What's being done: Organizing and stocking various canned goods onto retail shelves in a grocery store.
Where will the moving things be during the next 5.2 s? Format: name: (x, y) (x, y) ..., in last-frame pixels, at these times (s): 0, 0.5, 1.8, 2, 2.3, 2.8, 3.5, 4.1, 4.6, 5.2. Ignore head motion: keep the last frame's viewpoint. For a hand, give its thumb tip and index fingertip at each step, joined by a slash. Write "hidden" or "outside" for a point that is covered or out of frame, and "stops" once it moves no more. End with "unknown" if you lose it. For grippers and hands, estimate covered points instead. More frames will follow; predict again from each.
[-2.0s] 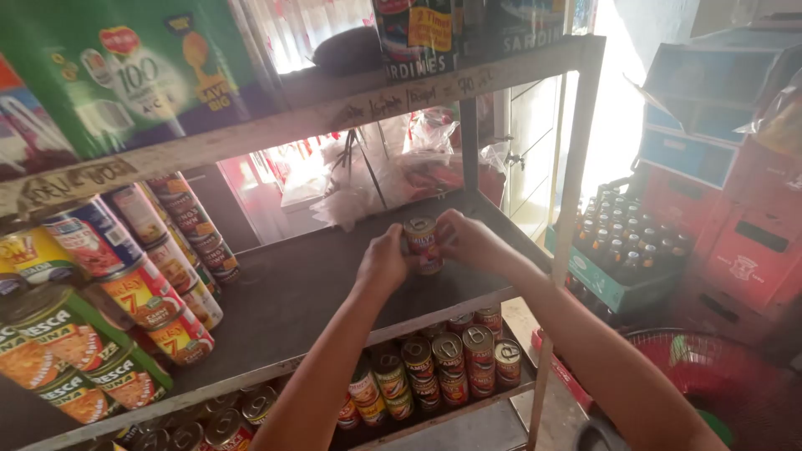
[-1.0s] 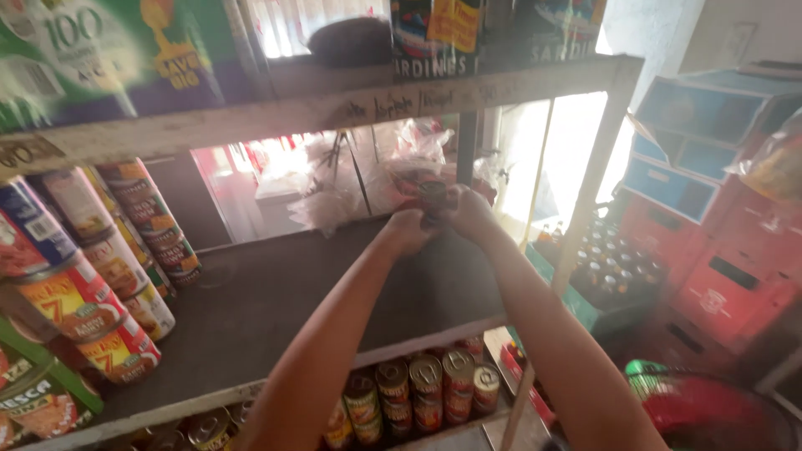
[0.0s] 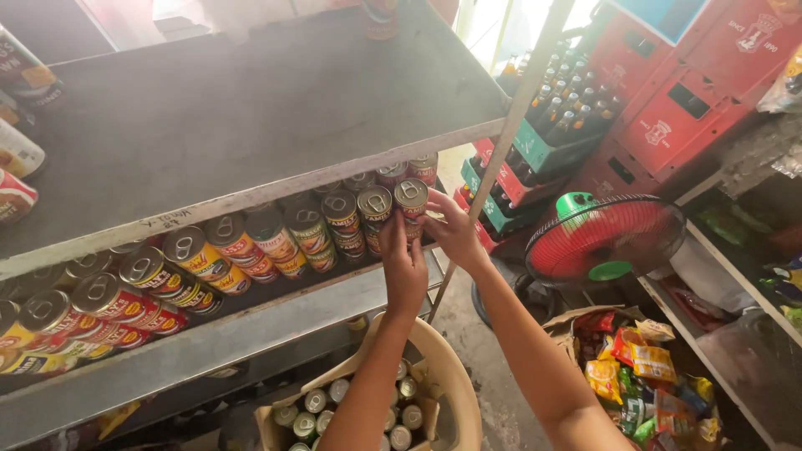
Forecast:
red Family's sardine can: (411, 204) (464, 183) (366, 85) (366, 85) (366, 85) (366, 85) (366, 85) (366, 85) (366, 85) (356, 50)
red Family's sardine can: (415, 232) (415, 232) (415, 232) (415, 232) (409, 214) (431, 218) (511, 113) outside outside outside
left hand: (417, 239)/(397, 208) (442, 219)/(425, 184) (446, 247)/(437, 215) (432, 256)/(417, 227) (424, 252)/(400, 223) (428, 250)/(415, 220) (449, 172)/(442, 120) outside (383, 30)/outside (358, 30)/outside
right hand: (420, 219)/(424, 189) (463, 212)/(472, 171) (445, 235)/(440, 216) (431, 239)/(429, 225) (420, 233)/(422, 214) (430, 236)/(440, 212) (473, 168)/(489, 116) outside (383, 30)/outside (370, 49)/outside

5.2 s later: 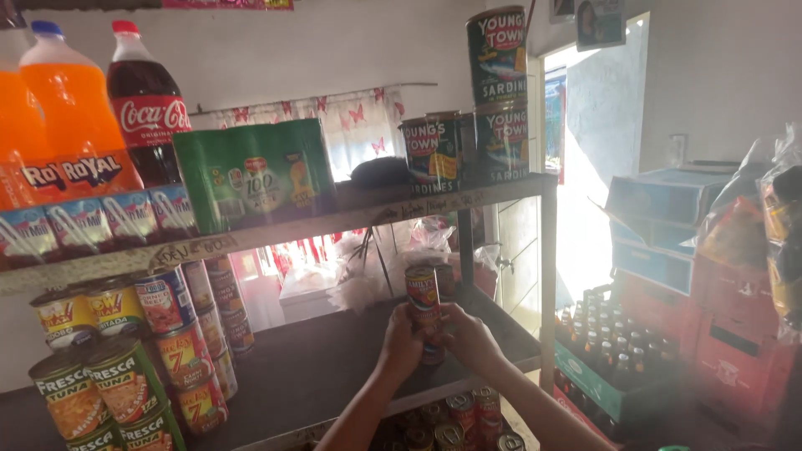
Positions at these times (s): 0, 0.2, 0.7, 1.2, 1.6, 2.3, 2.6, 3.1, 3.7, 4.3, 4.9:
red Family's sardine can: (429, 340) (425, 319) (428, 295) (421, 289) (418, 297) (418, 297) (418, 297) (418, 297) hidden hidden (420, 300)
red Family's sardine can: (422, 291) (417, 273) (424, 258) (416, 252) (409, 243) (409, 243) (409, 243) (409, 243) (409, 243) (409, 243) (414, 257)
red Family's sardine can: (511, 445) (511, 445) (511, 445) (511, 445) (511, 445) (503, 444) outside (521, 376) (451, 243) (439, 242) (443, 251)
left hand: (429, 327)/(418, 308) (425, 309)/(416, 294) (424, 286)/(415, 273) (432, 304)/(417, 286) (455, 356)/(460, 341) outside/(488, 437) outside/(491, 445) (517, 402)/(494, 361) (453, 257)/(438, 238) (434, 256)/(425, 238) (418, 282)/(396, 272)
right hand: (436, 338)/(439, 306) (433, 317)/(438, 295) (433, 291)/(437, 278) (434, 281)/(445, 263) (478, 359)/(471, 339) (517, 444)/(512, 414) outside (532, 403)/(530, 377) (457, 255)/(457, 231) (447, 254)/(449, 233) (449, 290)/(453, 265)

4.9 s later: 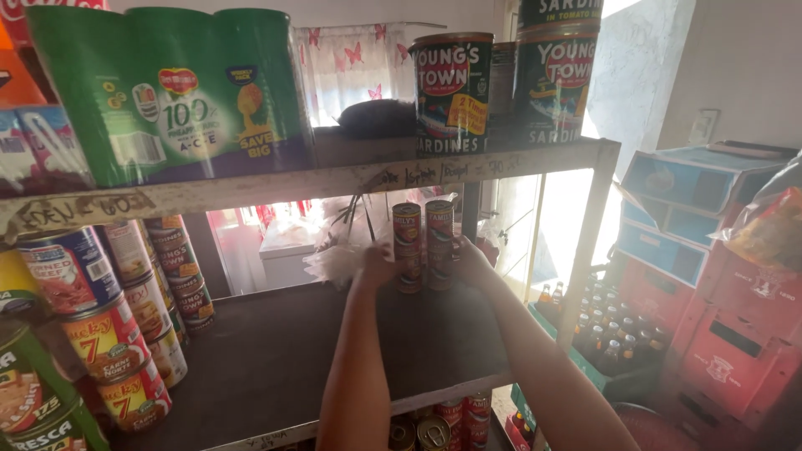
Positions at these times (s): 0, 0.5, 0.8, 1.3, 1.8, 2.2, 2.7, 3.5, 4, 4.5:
red Family's sardine can: (409, 274) (423, 270) stops
red Family's sardine can: (407, 229) (421, 226) (423, 237) stops
red Family's sardine can: (466, 394) (466, 394) (466, 394) (466, 394) (466, 394) (485, 409) (504, 382) (435, 330) stops
red Family's sardine can: (464, 416) (464, 416) (464, 416) (464, 416) (464, 416) (464, 416) (464, 416) (464, 416) (465, 422) (476, 430)
left hand: (408, 255)/(386, 242) (430, 264)/(402, 248) (424, 241)/(415, 239) (456, 428)/(447, 395) (486, 438)/(467, 404) (495, 441)/(466, 403) (493, 417)/(475, 380) (452, 359)/(433, 333) (481, 446)/(469, 425) (487, 448)/(471, 420)
right hand: (441, 267)/(447, 239) (445, 260)/(458, 235) (454, 249)/(469, 224) (467, 422)/(452, 394) (483, 418)/(488, 396) (486, 425)/(492, 388) (511, 413)/(515, 370) (486, 374)/(490, 351) (489, 442)/(493, 412) (484, 448)/(487, 413)

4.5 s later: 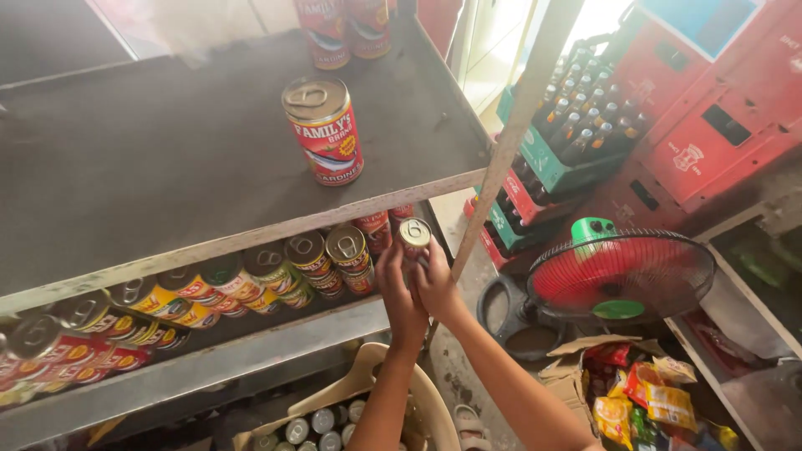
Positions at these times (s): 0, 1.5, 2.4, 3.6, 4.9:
red Family's sardine can: (325, 132) (319, 155) (357, 83) (386, 22) (386, 22)
red Family's sardine can: (414, 242) (284, 43) outside outside outside
black Family's sardine can: (347, 248) (347, 248) (347, 248) (347, 248) (346, 292)
left hand: (412, 267)/(397, 242) (291, 132)/(263, 70) (365, 95)/(319, 69) (387, 111)/(391, 72) (335, 341)/(294, 321)
right hand: (414, 263)/(421, 230) (326, 132)/(337, 58) (372, 81)/(375, 76) (403, 121)/(399, 68) (364, 340)/(372, 284)

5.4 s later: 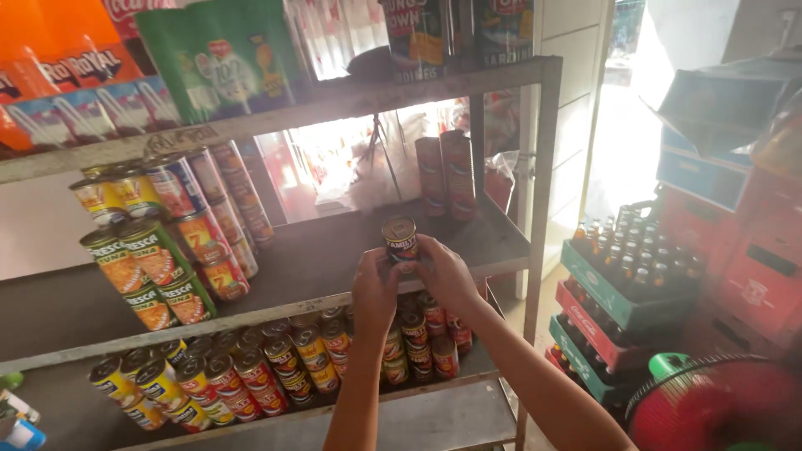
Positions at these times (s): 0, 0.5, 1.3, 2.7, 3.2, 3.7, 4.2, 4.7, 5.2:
black Family's sardine can: (414, 327) (414, 327) (408, 310) (392, 194) (398, 205) (400, 193) stops
black Family's sardine can: (420, 360) (420, 360) (420, 360) (420, 360) (420, 360) (420, 360) (420, 360) (418, 333) (429, 346)
left hand: (399, 261)/(385, 249) (404, 307)/(396, 295) (404, 328)/(394, 315) (385, 214)/(366, 186) (392, 232)/(379, 204) (402, 286)/(398, 265) (403, 366)/(397, 349) (416, 359)/(404, 338) (414, 356)/(409, 343)
right hand: (413, 262)/(416, 234) (427, 301)/(423, 290) (413, 325)/(417, 305) (396, 214)/(404, 181) (397, 231)/(406, 199) (409, 290)/(406, 271) (421, 363)/(421, 346) (424, 352)/(430, 330) (428, 357)/(436, 339)

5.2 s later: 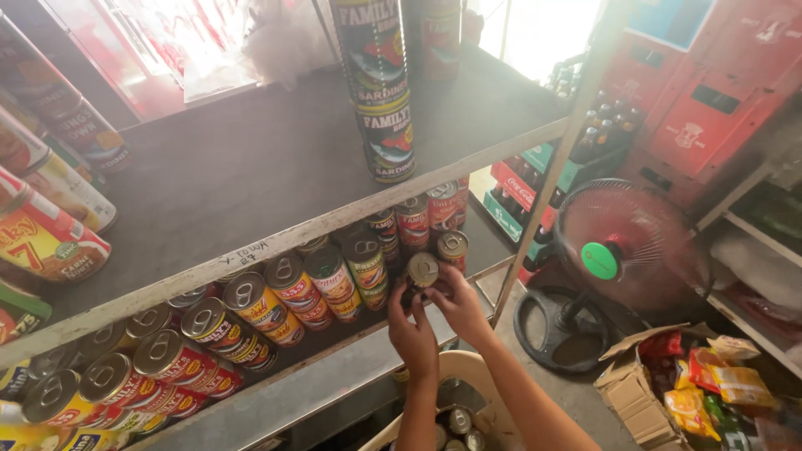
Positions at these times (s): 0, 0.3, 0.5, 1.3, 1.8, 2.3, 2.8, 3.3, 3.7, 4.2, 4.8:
black Family's sardine can: (387, 142) (387, 142) (387, 142) (387, 142) (387, 142) (387, 142) (387, 142) (387, 142) (387, 142) (387, 142) (387, 118)
black Family's sardine can: (421, 276) (445, 264) (483, 221) (333, 165) (329, 158) (329, 158) (329, 158) (329, 158) (329, 158) (329, 158) (317, 150)
red Family's sardine can: (452, 251) (452, 251) hidden hidden hidden (467, 246) (472, 255) (470, 210) (287, 5) (290, 52) (291, 49)
left hand: (415, 299)/(403, 281) (443, 290)/(423, 267) (496, 262)/(469, 219) (340, 196)/(305, 149) (420, 240)/(403, 215) (463, 255)/(448, 238) (469, 268)/(457, 252) (469, 243)/(442, 205) (295, 71)/outside (326, 125)/(240, 40) (405, 154)/(378, 122)
right hand: (428, 292)/(433, 267) (461, 290)/(464, 253) (511, 262)/(516, 205) (379, 200)/(379, 121) (443, 244)/(430, 210) (490, 251)/(489, 228) (475, 269)/(480, 233) (483, 240)/(484, 190) (353, 56)/outside (345, 116)/outside (412, 146)/(411, 93)

